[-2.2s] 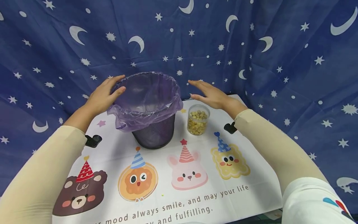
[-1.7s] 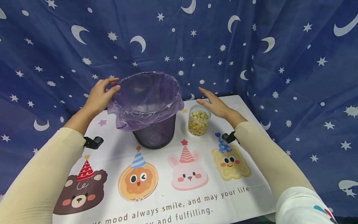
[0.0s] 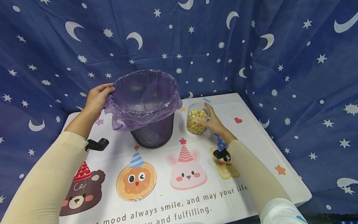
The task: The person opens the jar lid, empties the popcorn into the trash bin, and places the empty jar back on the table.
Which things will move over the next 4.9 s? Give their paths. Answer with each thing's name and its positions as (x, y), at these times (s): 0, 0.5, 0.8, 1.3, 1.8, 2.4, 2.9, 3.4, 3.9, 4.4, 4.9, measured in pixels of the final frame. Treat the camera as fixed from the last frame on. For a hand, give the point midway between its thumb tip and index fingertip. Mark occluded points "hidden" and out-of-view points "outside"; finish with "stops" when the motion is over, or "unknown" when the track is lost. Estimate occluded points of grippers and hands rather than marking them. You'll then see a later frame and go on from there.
clear plastic popcorn jar: (196, 123) (197, 123) (196, 124) (195, 128) (195, 133) (194, 141) (193, 150) (193, 154) stops
clear round jar lid: (198, 112) (198, 112) (198, 113) (197, 117) (197, 123) (196, 131) (195, 140) (195, 145) stops
left hand: (113, 85) (115, 86) (114, 86) (115, 86) (115, 86) (115, 85) (115, 84) (113, 84) (111, 87) (108, 94) (108, 113)
right hand: (200, 113) (200, 114) (200, 114) (198, 119) (198, 125) (198, 133) (197, 142) (196, 147) unknown

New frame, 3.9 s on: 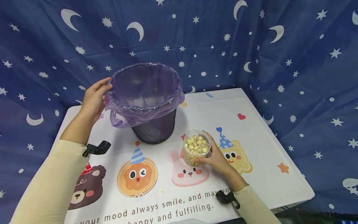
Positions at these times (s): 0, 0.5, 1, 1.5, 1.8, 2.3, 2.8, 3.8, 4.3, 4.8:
clear plastic popcorn jar: (195, 152) (195, 152) (195, 152) (193, 152) (192, 152) (188, 153) (184, 153) stops
clear round jar lid: (197, 143) (197, 143) (197, 143) (195, 143) (194, 144) (190, 144) (185, 146) stops
left hand: (111, 81) (108, 88) (108, 109) (118, 131) (130, 138) (154, 143) (166, 142) (179, 145) stops

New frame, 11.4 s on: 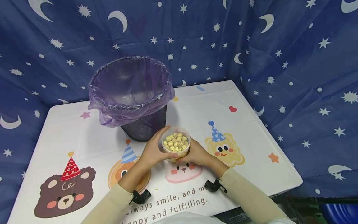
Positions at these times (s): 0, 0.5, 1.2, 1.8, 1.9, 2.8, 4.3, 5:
clear round jar lid: (176, 141) (177, 141) (176, 140) (176, 139) (176, 140) (177, 140) (176, 140) (185, 129)
right hand: (176, 147) (176, 148) (176, 147) (177, 147) (177, 147) (177, 146) (178, 139) (185, 126)

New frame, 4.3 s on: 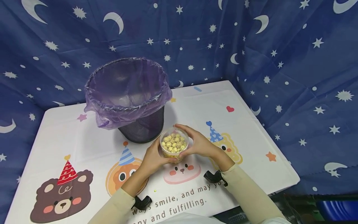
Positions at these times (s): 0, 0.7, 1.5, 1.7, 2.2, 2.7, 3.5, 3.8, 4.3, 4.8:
clear round jar lid: (174, 141) (182, 130) (202, 112) stops
left hand: (171, 146) (171, 145) (171, 146) (171, 146) (171, 146) (171, 146) (171, 146) (171, 146) (170, 146) (139, 134)
right hand: (176, 140) (182, 127) (203, 109) (205, 110) (206, 111) (206, 111) (189, 121) (180, 140) stops

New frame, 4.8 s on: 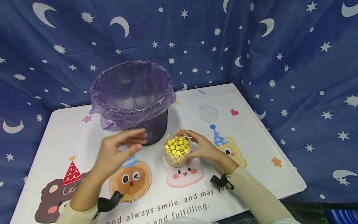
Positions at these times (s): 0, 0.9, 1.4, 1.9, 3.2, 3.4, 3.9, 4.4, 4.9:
clear plastic popcorn jar: (178, 149) (178, 150) (178, 150) (178, 149) (191, 95) (190, 85) (183, 70) (180, 65) (177, 63)
left hand: (142, 136) (98, 78) stops

